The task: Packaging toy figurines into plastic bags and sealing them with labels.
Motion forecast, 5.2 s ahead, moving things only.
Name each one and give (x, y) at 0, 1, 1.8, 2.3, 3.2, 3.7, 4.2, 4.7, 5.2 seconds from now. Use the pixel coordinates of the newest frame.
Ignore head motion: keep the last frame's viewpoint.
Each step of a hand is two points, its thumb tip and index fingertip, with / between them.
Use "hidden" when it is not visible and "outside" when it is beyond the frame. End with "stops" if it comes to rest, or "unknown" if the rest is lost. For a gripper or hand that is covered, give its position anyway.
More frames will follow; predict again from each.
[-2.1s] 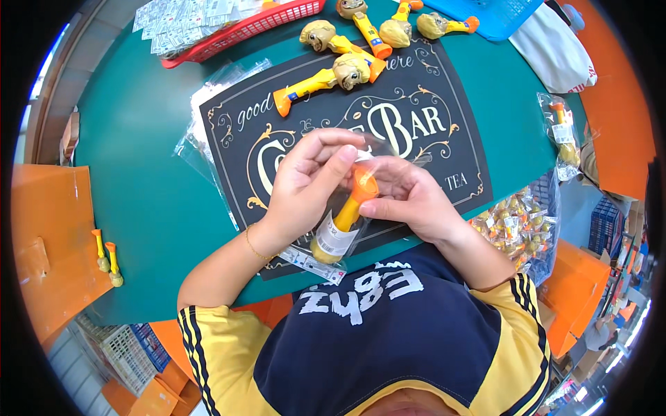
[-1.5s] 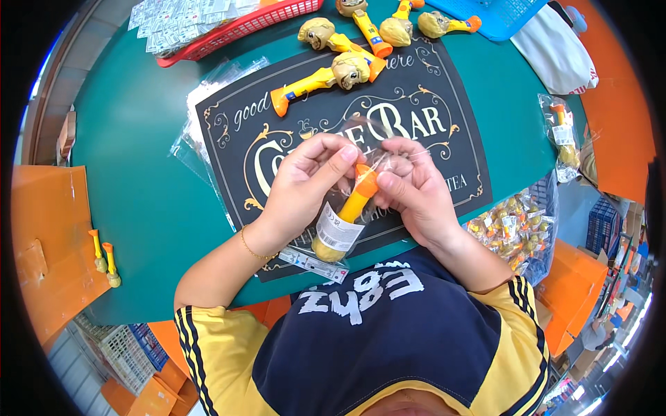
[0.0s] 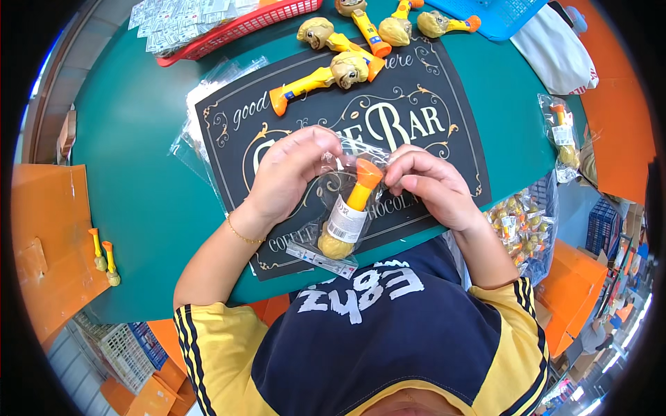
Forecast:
yellow figurine in clear bag: (349, 211) (540, 179) hidden hidden hidden hidden hidden hidden hidden
yellow toy figurine: (322, 77) (322, 77) (323, 78) (367, 109) (413, 136) (391, 139) (398, 140) (396, 150) (436, 173)
clear plastic bag with label: hidden hidden hidden (262, 83) (339, 170) (350, 176) (346, 187) (318, 180) (325, 200)
left hand: (325, 142)/(335, 147) (220, 16)/outside (241, 9)/(239, 4) (235, 136)/(218, 142) (364, 176)/(351, 152) (351, 174)/(345, 168) (361, 178)/(356, 167) (328, 159)/(325, 157) (347, 200)/(345, 191)
right hand: (402, 179)/(393, 184) (552, 153)/(556, 134) (366, 114)/(358, 68) (375, 116)/(370, 96) (403, 166)/(420, 135) (384, 161)/(379, 141) (403, 155)/(393, 141) (389, 171)/(388, 149) (430, 189)/(418, 165)

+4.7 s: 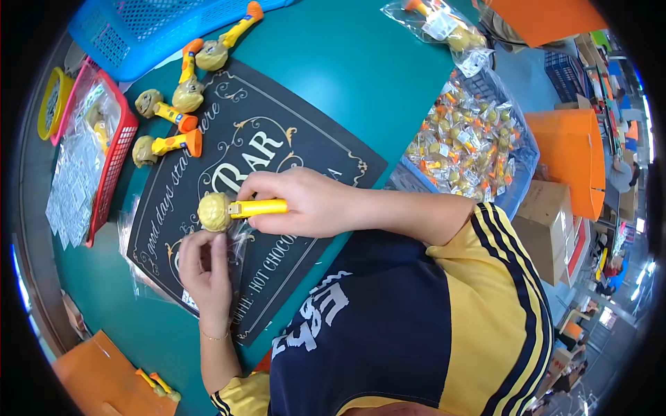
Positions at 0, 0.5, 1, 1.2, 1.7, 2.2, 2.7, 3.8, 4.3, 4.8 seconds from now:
yellow toy figurine: (241, 209) (281, 208) (271, 229) (261, 235) (239, 251) (237, 253) (227, 271) (245, 296) (252, 296) (255, 291)
clear plastic bag with label: (224, 260) (235, 274) (242, 274) (235, 279) (227, 290) (231, 298) (222, 285) (244, 300) (249, 300) (252, 298)
left hand: (220, 239)/(217, 239) (252, 262)/(243, 258) (266, 257)/(258, 256) (264, 259)/(255, 256) (239, 260)/(225, 252) (236, 275)/(224, 274) (233, 268)/(223, 264) (240, 249)/(225, 233) (222, 234)/(227, 226) (218, 232)/(226, 220)
right hand: (259, 222)/(251, 200) (300, 213)/(274, 201) (293, 229)/(270, 212) (301, 200)/(280, 177) (278, 223)/(263, 208) (272, 215)/(259, 203) (258, 258)/(238, 232) (264, 249)/(254, 252) (276, 260)/(260, 254) (226, 226)/(219, 220)

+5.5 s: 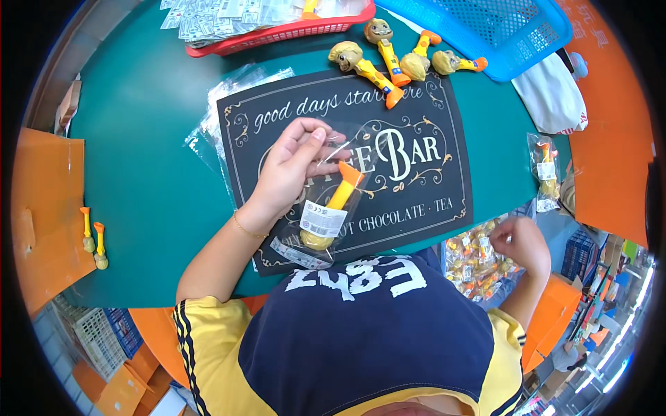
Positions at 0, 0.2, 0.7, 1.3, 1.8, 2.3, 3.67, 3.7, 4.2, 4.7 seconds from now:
yellow toy figurine: (333, 207) (336, 210) (341, 228) (329, 226) (332, 218) (333, 214) (338, 208) (338, 208) (341, 201) (346, 194)
clear plastic bag with label: (327, 212) (330, 215) (334, 230) (326, 233) (328, 226) (329, 221) (334, 214) (334, 214) (336, 209) (342, 202)
left hand: (321, 132)/(330, 133) (328, 133)/(337, 135) (349, 147)/(360, 149) (350, 157)/(359, 153) (329, 148)/(337, 140) (343, 154)/(349, 150) (330, 151)/(333, 156) (329, 150)/(332, 155) (345, 159)/(334, 128) (333, 144)/(333, 122)
right hand: (495, 237)/(494, 229) (474, 244)/(471, 229) (387, 187)/(377, 177) (364, 187)/(372, 179) (371, 189)/(372, 189) (377, 183)/(377, 187) (386, 179)/(377, 172) (386, 179)/(377, 174) (381, 185)/(377, 180) (395, 182)/(408, 137)

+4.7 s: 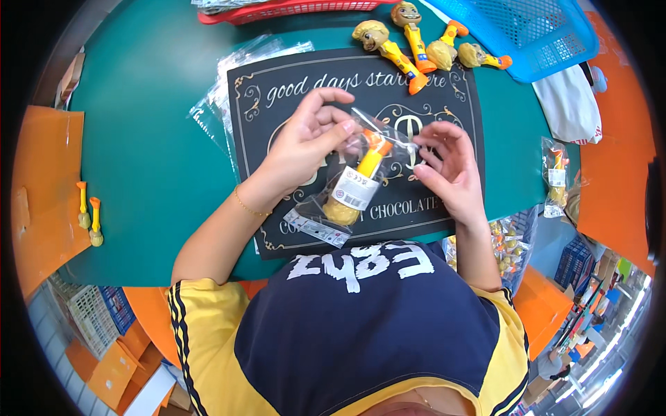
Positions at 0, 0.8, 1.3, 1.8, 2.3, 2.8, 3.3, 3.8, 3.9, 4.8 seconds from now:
yellow toy figurine: (360, 179) (530, 163) stops
clear plastic bag with label: (355, 186) (521, 161) stops
yellow toy figurine: (484, 58) (484, 58) (483, 60) (486, 56) (410, 124) (418, 128) (429, 168) (394, 168) (388, 169) (369, 165)
clear plastic bag with label: hidden hidden hidden (291, 70) (324, 158) (328, 160) (340, 164) (322, 190) (318, 193) (333, 193)
left hand: (352, 124)/(353, 102) (299, 45)/(302, 34) outside (336, 97)/(319, 76) (374, 174)/(372, 155) (365, 160)/(362, 158) (376, 167)/(372, 161) (361, 164)/(344, 147) (356, 160)/(342, 155) (360, 144)/(362, 141)
right hand: (412, 171)/(430, 126) (541, 148)/(557, 139) (473, 81)/(481, 47) (484, 69)/(486, 57) (406, 131)/(393, 117) (418, 138)/(404, 123) (436, 182)/(439, 160) (404, 183)/(401, 157) (399, 185)/(395, 157) (411, 149)/(407, 129)

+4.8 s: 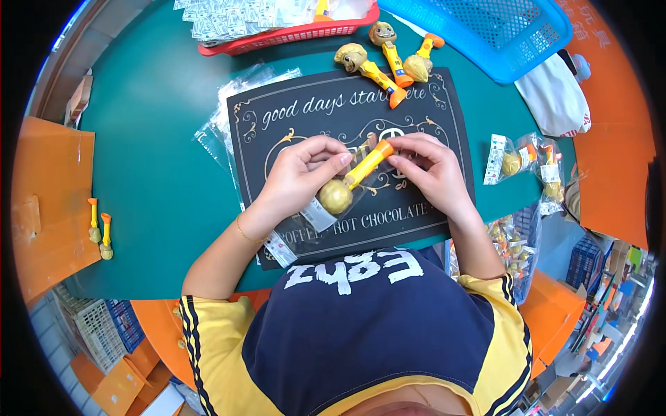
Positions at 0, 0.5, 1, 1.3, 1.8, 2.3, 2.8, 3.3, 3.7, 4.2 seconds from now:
yellow toy figurine: (355, 178) (334, 190) (322, 187) (331, 188) (329, 196) (329, 198) (328, 201) (334, 214) (335, 219) (345, 207)
clear plastic bag with label: (325, 206) (319, 206) (314, 194) (324, 195) (324, 200) (323, 201) (322, 202) (328, 216) (329, 221) (340, 211)
left hand: (346, 159)/(348, 156) (341, 149)/(346, 151) (340, 133)/(342, 132) (346, 127)/(347, 129) (349, 137)/(343, 137) (336, 137)/(329, 137) (346, 134)/(346, 133) (355, 144)/(359, 142) (360, 148)/(366, 144) (346, 130)/(354, 133)
right hand: (394, 160)/(390, 142) (379, 171)/(374, 167) (374, 173)/(365, 164) (373, 166)/(378, 160) (375, 171)/(374, 160) (366, 167)/(368, 165) (363, 170)/(363, 163) (367, 150)/(367, 137) (380, 147)/(382, 143) (493, 255)/(492, 245)

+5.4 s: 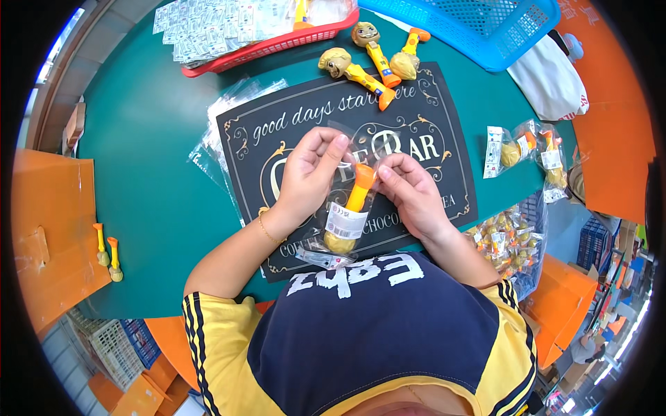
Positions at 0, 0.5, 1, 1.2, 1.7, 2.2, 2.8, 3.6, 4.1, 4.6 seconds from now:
yellow toy figurine: (351, 210) (362, 210) (362, 204) (360, 207) (356, 204) (346, 201) (349, 202) (346, 197) (351, 200) (365, 197)
clear plastic bag with label: (348, 215) (358, 215) (358, 212) (356, 214) (352, 211) (341, 207) (344, 209) (342, 205) (346, 208) (363, 206)
left hand: (342, 142)/(347, 142) (360, 160)/(363, 155) (352, 150)/(362, 144) (347, 150)/(361, 144) (339, 147)/(342, 154) (337, 139)/(335, 133) (340, 138)/(354, 155) (338, 141)/(340, 143) stops
right hand: (385, 171)/(380, 167) (396, 169)/(395, 161) (396, 165)/(399, 160) (395, 165)/(390, 152) (401, 168)/(398, 167) (393, 175)/(385, 182) (396, 178)/(385, 186) (411, 166)/(400, 161) (379, 187)/(375, 178) (392, 171)/(390, 170)

